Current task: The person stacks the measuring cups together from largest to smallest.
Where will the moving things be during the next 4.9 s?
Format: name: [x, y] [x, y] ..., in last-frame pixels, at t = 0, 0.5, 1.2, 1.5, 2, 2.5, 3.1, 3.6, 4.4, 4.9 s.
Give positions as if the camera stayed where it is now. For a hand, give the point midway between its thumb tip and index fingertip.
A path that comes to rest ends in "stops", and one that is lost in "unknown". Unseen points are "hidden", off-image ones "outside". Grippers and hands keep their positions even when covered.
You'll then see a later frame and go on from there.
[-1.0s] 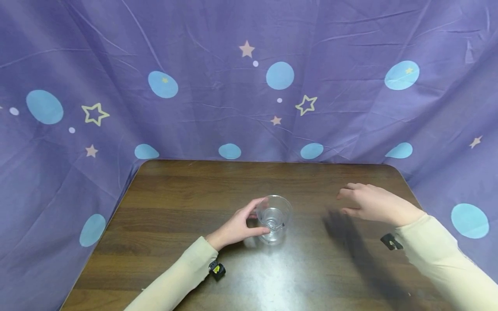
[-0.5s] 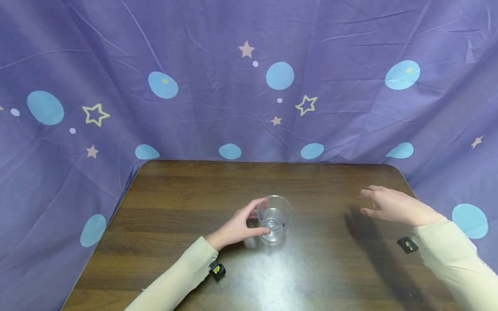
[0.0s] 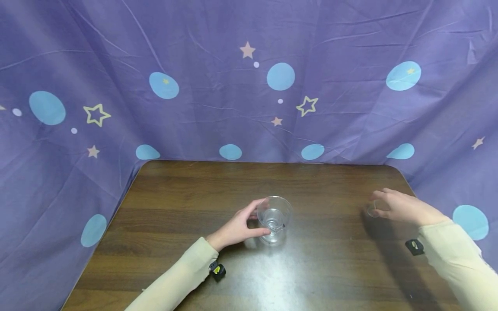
small clear measuring cup: [374, 207] [377, 209] [378, 209] [379, 210] [377, 212] [373, 211] [362, 212] [355, 212] [336, 210] [326, 209]
right hand: [366, 206] [374, 207] [375, 211] [376, 213] [377, 213] [371, 212] [361, 214] [355, 213] [334, 209] [325, 209]

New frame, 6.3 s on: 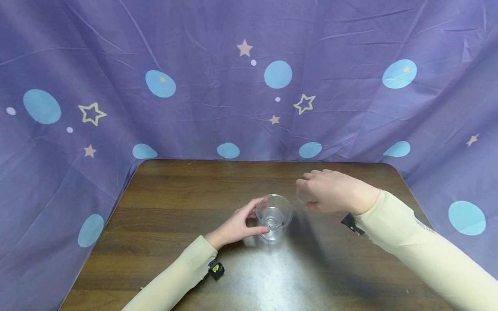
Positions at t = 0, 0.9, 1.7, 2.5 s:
small clear measuring cup: [304, 198] [282, 205] [271, 210] [269, 215]
right hand: [301, 201] [281, 205] [267, 212] [266, 212]

